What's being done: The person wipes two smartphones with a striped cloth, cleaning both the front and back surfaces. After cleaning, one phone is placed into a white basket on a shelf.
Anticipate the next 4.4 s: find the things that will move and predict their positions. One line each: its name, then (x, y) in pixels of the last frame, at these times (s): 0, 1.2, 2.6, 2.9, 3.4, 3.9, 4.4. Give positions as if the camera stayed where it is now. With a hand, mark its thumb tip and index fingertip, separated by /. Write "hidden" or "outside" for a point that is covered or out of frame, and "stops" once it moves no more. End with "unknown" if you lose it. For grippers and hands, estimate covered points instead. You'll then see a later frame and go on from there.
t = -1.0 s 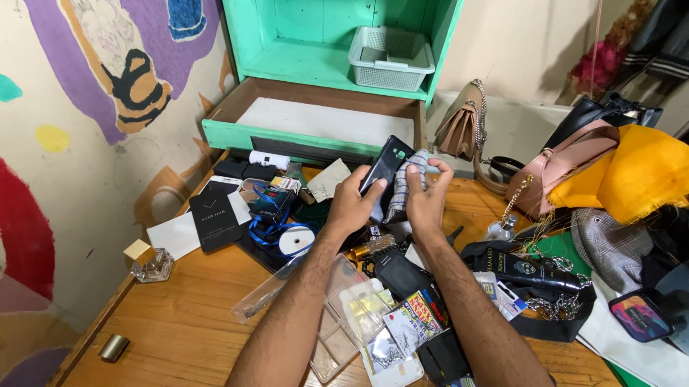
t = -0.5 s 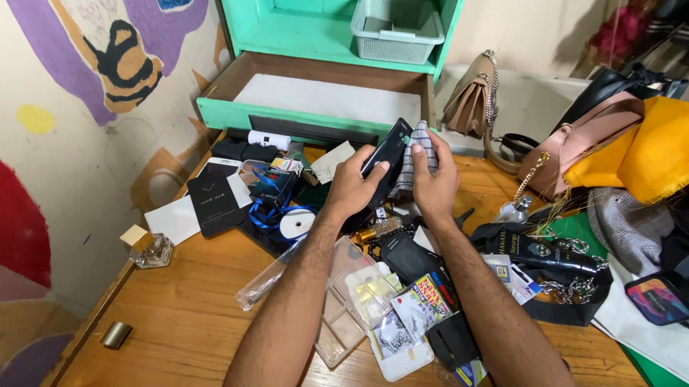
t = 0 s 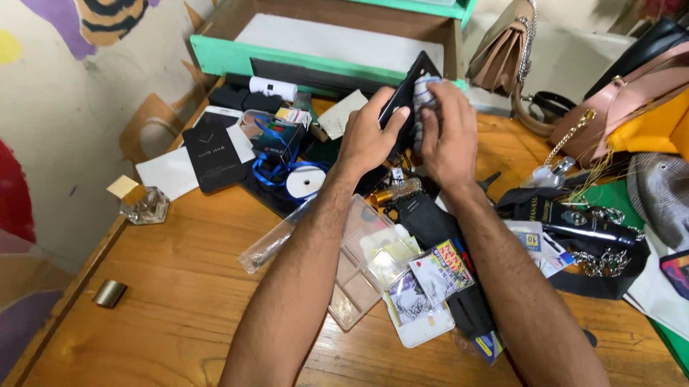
black smartphone: (406, 100) (417, 104) (419, 113) (409, 111) (425, 92) (412, 99) (400, 90)
striped cloth: (424, 104) (443, 89) (449, 94) (434, 89) (452, 103) (441, 109) (429, 82)
left hand: (403, 107)/(403, 98) (415, 117)/(411, 110) (416, 123)/(417, 110) (409, 119)/(408, 105) (420, 108)/(422, 99) (412, 104)/(393, 69) (399, 67)/(403, 55)
right hand: (427, 109)/(429, 83) (442, 101)/(449, 76) (453, 100)/(461, 78) (426, 108)/(431, 87) (450, 99)/(483, 67) (433, 100)/(443, 83) (419, 93)/(427, 63)

